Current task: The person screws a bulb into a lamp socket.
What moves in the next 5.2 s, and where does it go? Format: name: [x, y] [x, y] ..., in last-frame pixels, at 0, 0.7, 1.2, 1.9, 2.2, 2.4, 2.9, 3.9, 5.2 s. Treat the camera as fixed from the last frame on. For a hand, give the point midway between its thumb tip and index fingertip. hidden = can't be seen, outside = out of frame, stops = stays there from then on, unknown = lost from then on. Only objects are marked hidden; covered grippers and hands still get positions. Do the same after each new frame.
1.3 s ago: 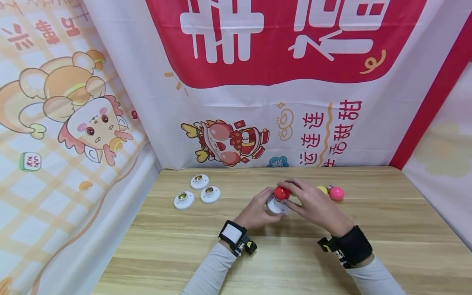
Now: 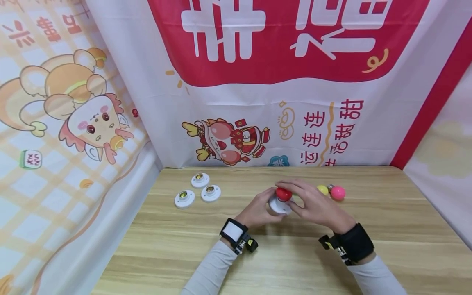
white lamp socket: [280, 206] [280, 205] [280, 204] [279, 203] [279, 203] [279, 203] [279, 203] [282, 202] [289, 203]

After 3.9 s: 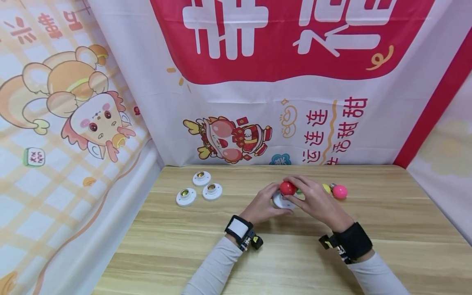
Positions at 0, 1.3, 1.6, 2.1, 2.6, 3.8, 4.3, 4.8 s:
red light bulb: [288, 188] [293, 188] [296, 189] [299, 190] [301, 191] stops
white lamp socket: [284, 201] [290, 202] [293, 202] [296, 203] [298, 204] stops
left hand: [287, 197] [286, 200] [286, 199] [287, 201] [285, 201] [285, 203] [281, 203] [273, 196]
right hand: [281, 189] [287, 189] [289, 189] [293, 190] [295, 191] stops

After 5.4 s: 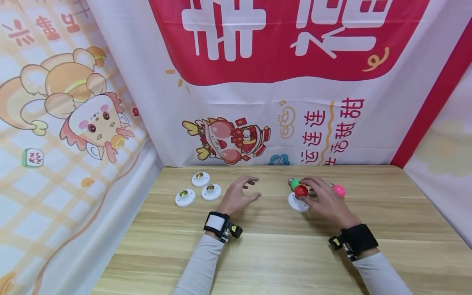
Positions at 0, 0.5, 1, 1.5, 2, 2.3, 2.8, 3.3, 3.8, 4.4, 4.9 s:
white lamp socket: [211, 192] [211, 192] [211, 192] [211, 192] [217, 190] [219, 189] [219, 189] [226, 189] [240, 187] [256, 184] [266, 187]
left hand: [256, 186] [240, 180] [229, 181] [220, 184] [218, 189] [218, 189] [217, 189] [223, 190] [238, 188] [254, 185] [264, 189]
right hand: [296, 190] [295, 192] [296, 192] [297, 191] [296, 191] [296, 192] [297, 192] [294, 190] [290, 189] [278, 188] [274, 188]

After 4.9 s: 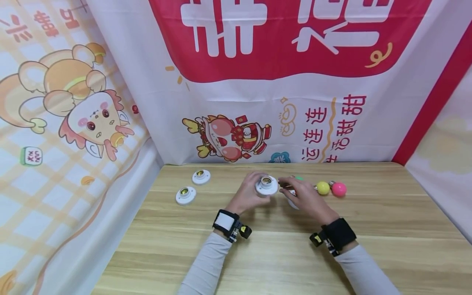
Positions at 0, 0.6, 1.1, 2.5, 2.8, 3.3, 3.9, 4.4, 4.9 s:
white lamp socket: [267, 185] [273, 186] stops
left hand: [265, 187] [272, 187] stops
right hand: [275, 186] [281, 187] [284, 189] [315, 186] [315, 188] [314, 189] [314, 189] [313, 188] [312, 182]

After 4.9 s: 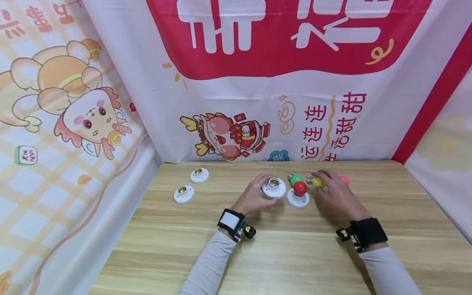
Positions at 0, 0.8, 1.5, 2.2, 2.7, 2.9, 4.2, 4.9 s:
white lamp socket: [274, 188] [274, 188] [276, 190] [276, 192] [277, 193] stops
yellow light bulb: [317, 182] [302, 175] [287, 177] [281, 181] stops
right hand: [310, 181] [297, 177] [283, 178] [277, 183] stops

